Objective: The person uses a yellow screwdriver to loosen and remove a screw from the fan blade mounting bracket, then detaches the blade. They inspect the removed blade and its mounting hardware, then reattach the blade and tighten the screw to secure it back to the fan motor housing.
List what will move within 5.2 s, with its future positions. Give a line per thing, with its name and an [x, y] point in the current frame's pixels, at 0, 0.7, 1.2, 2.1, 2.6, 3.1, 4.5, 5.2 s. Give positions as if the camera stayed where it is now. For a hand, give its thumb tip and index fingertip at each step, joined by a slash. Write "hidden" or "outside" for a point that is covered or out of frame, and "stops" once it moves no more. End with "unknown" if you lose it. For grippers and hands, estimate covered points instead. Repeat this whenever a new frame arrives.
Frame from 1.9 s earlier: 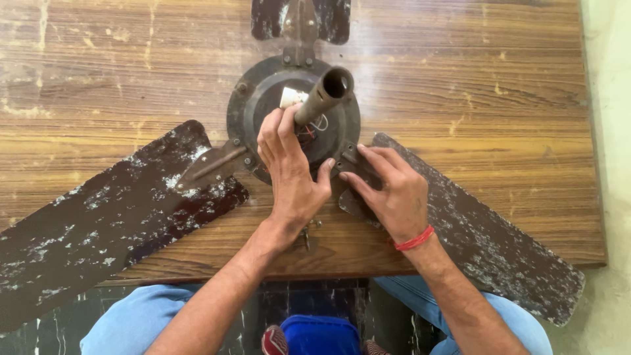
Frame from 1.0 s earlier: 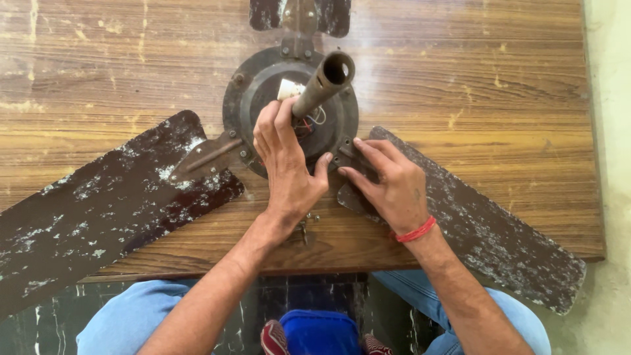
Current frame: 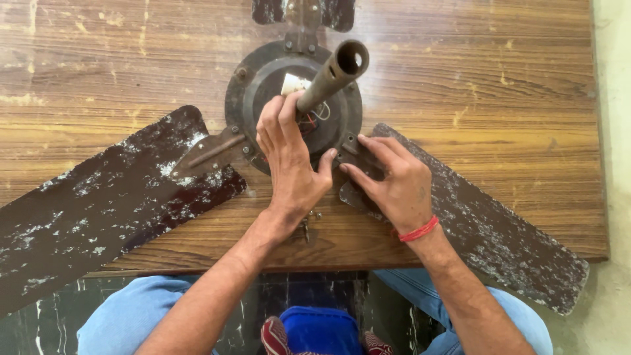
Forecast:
yellow screwdriver: hidden hidden hidden hidden hidden hidden [401, 199] [396, 178]
right hand: [344, 168]/[360, 138] [345, 168]/[361, 137] [345, 167]/[360, 136] [344, 167]/[360, 137] [345, 165]/[360, 136] [344, 167]/[360, 137] [326, 221]/[327, 208] [328, 218]/[325, 207]

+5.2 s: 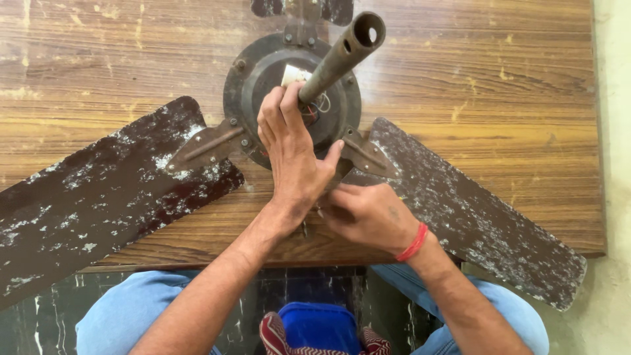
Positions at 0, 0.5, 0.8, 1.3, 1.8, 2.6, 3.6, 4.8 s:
yellow screwdriver: [396, 175] [392, 159] [386, 156] [383, 153] [382, 153] hidden hidden hidden
right hand: [326, 216]/[324, 204] [362, 141]/[359, 124] [359, 140]/[356, 122] [353, 137]/[353, 126] [353, 138]/[352, 126] [354, 138]/[356, 128] [349, 133]/[359, 128] [355, 131]/[365, 126]

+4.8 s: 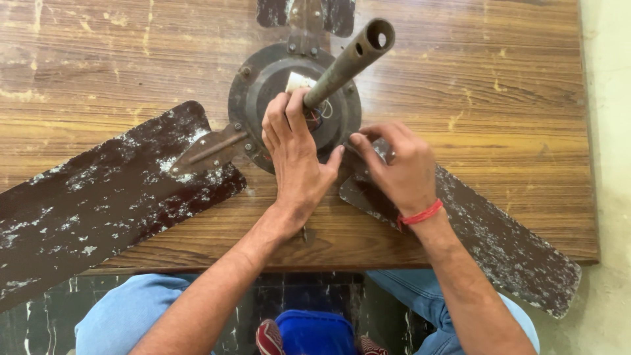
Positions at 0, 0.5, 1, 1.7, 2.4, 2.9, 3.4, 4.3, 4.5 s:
yellow screwdriver: hidden [418, 143] [389, 128] [376, 132] [340, 175] [342, 170] [330, 190] [396, 132] [385, 133]
right hand: [356, 140]/[365, 135] [434, 130]/[440, 86] [394, 118]/[403, 111] [376, 127]/[380, 115] [373, 141]/[365, 142] [338, 203]/[334, 196] [331, 206]/[322, 193] [400, 139]/[429, 120] [387, 142]/[415, 126]

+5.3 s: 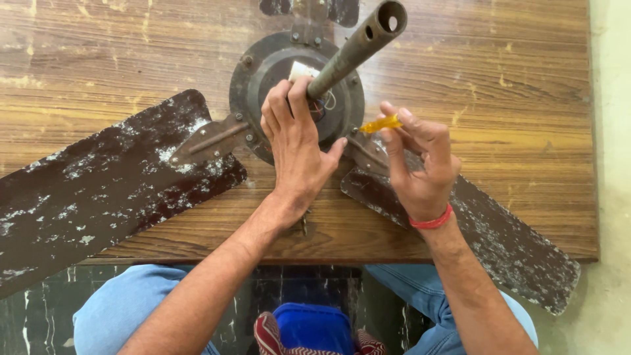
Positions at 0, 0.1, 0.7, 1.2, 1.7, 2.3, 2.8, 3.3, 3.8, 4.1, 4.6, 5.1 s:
right hand: [385, 133]/[401, 118] [391, 129]/[400, 117] [385, 129]/[393, 126] [386, 127]/[395, 128] stops

